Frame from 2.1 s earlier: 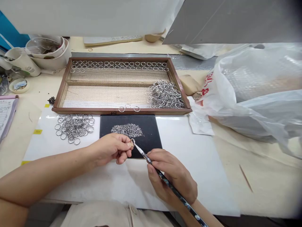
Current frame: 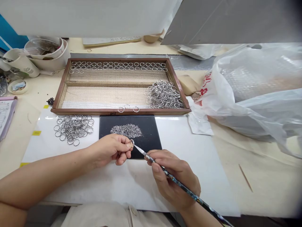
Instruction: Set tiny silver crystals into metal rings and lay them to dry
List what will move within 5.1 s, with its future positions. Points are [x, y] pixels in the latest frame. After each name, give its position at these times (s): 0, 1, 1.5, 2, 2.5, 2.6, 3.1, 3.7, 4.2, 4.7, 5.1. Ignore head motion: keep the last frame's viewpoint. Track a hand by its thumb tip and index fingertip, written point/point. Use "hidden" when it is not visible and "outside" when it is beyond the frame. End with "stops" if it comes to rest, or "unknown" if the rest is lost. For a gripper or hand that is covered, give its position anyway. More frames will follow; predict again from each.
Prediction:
black patterned wax picker pencil: [182, 187] [209, 171] [208, 171] [182, 187] [178, 187] [178, 187] [178, 187] [208, 188] [215, 186] [188, 182] [192, 193]
silver metal ring: [132, 143] [132, 143] [132, 143] [132, 143] [132, 143] [132, 143] [132, 143] [134, 149] [139, 147] [137, 143] [136, 141]
right hand: [154, 163]/[155, 164] [160, 143]/[160, 145] [158, 141]/[158, 144] [155, 165]/[155, 169] [152, 165]/[153, 166] [151, 165]/[153, 166] [152, 166]/[153, 168] [170, 162]/[174, 164] [172, 156]/[176, 158] [166, 161]/[171, 161] [175, 164]/[162, 156]

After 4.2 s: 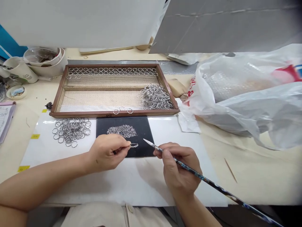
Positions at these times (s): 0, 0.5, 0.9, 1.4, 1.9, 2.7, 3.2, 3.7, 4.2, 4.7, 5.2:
black patterned wax picker pencil: [198, 175] [177, 174] [180, 182] [142, 172] [140, 166] [98, 72] [78, 75] [79, 75] [163, 77] [136, 123] [126, 121]
silver metal ring: [134, 146] [132, 141] [131, 139] [132, 139] [131, 138] [101, 77] [82, 78] stops
left hand: [128, 147]/[130, 150] [129, 143]/[128, 150] [128, 143]/[127, 149] [131, 142]/[130, 147] [130, 142]/[130, 146] [135, 163]/[140, 162] [137, 162]/[139, 162] [131, 156]/[133, 157] [123, 150]/[126, 142] [120, 151]/[120, 155] [114, 131]/[114, 135]
right hand: [164, 152]/[166, 154] [159, 157]/[162, 156] [166, 158]/[154, 152] [142, 148]/[131, 142] [141, 151]/[131, 142] [103, 80]/[102, 83] [82, 79]/[84, 80] [82, 78]/[85, 81] [130, 78]/[123, 85] [126, 116]/[124, 116] [123, 114]/[120, 116]

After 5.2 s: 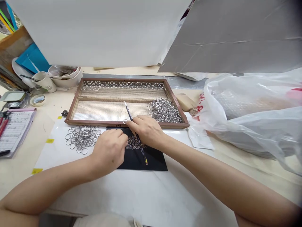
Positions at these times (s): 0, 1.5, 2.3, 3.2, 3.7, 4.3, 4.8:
black patterned wax picker pencil: [135, 132] [155, 135] [176, 179] [193, 151] [194, 153] [195, 154] [188, 150]
silver metal ring: [126, 122] [127, 125] [130, 164] [128, 150] [129, 151] [129, 151] [130, 153]
left hand: [124, 140]/[124, 145] [127, 127]/[124, 130] [125, 167]/[128, 171] [125, 154]/[126, 158] [127, 155]/[127, 160] [128, 155]/[127, 160] [130, 156]/[130, 160]
right hand: [133, 125]/[130, 126] [140, 126]/[136, 126] [165, 165]/[156, 161] [148, 149]/[150, 151] [148, 149]/[149, 151] [148, 150]/[148, 151] [152, 149]/[153, 152]

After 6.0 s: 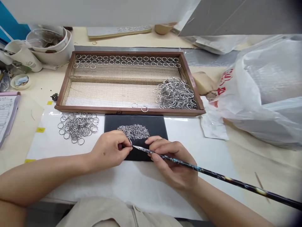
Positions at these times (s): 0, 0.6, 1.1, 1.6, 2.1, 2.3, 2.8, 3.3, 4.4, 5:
black patterned wax picker pencil: [203, 171] [201, 175] [199, 176] [197, 177] [192, 179] [191, 180] [209, 164] [207, 163] [200, 174] [206, 165]
right hand: [153, 154]/[157, 157] [151, 155]/[154, 159] [151, 155]/[155, 159] [151, 157]/[154, 161] [150, 157]/[154, 162] [150, 157]/[153, 162] [153, 147]/[157, 150] [148, 143]/[151, 146] [150, 156]/[153, 156] [152, 148]/[156, 151]

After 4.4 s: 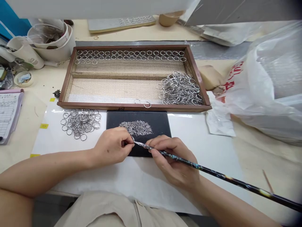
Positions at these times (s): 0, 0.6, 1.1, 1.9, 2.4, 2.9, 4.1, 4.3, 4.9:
black patterned wax picker pencil: [204, 169] [210, 160] [210, 157] [208, 160] [207, 160] [212, 151] [209, 159] [209, 159] [210, 153]
right hand: [153, 151]/[156, 152] [155, 144]/[159, 146] [151, 139]/[154, 141] [154, 146]/[157, 149] [154, 146]/[157, 149] [155, 139]/[158, 142] [155, 144]/[158, 148] [155, 145]/[158, 149] [152, 138]/[155, 140]

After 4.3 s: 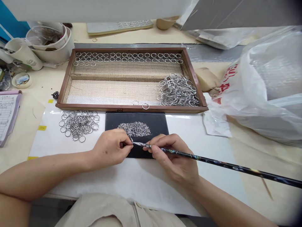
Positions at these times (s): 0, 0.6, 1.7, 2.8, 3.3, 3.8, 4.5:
black patterned wax picker pencil: [206, 160] [207, 154] [204, 163] [206, 156] [208, 156] [206, 161] [205, 161]
right hand: [153, 146]/[156, 150] [150, 139]/[153, 142] [153, 147]/[156, 150] [150, 140]/[152, 142] [152, 141]/[156, 144] [153, 146]/[156, 149] [153, 145]/[156, 149]

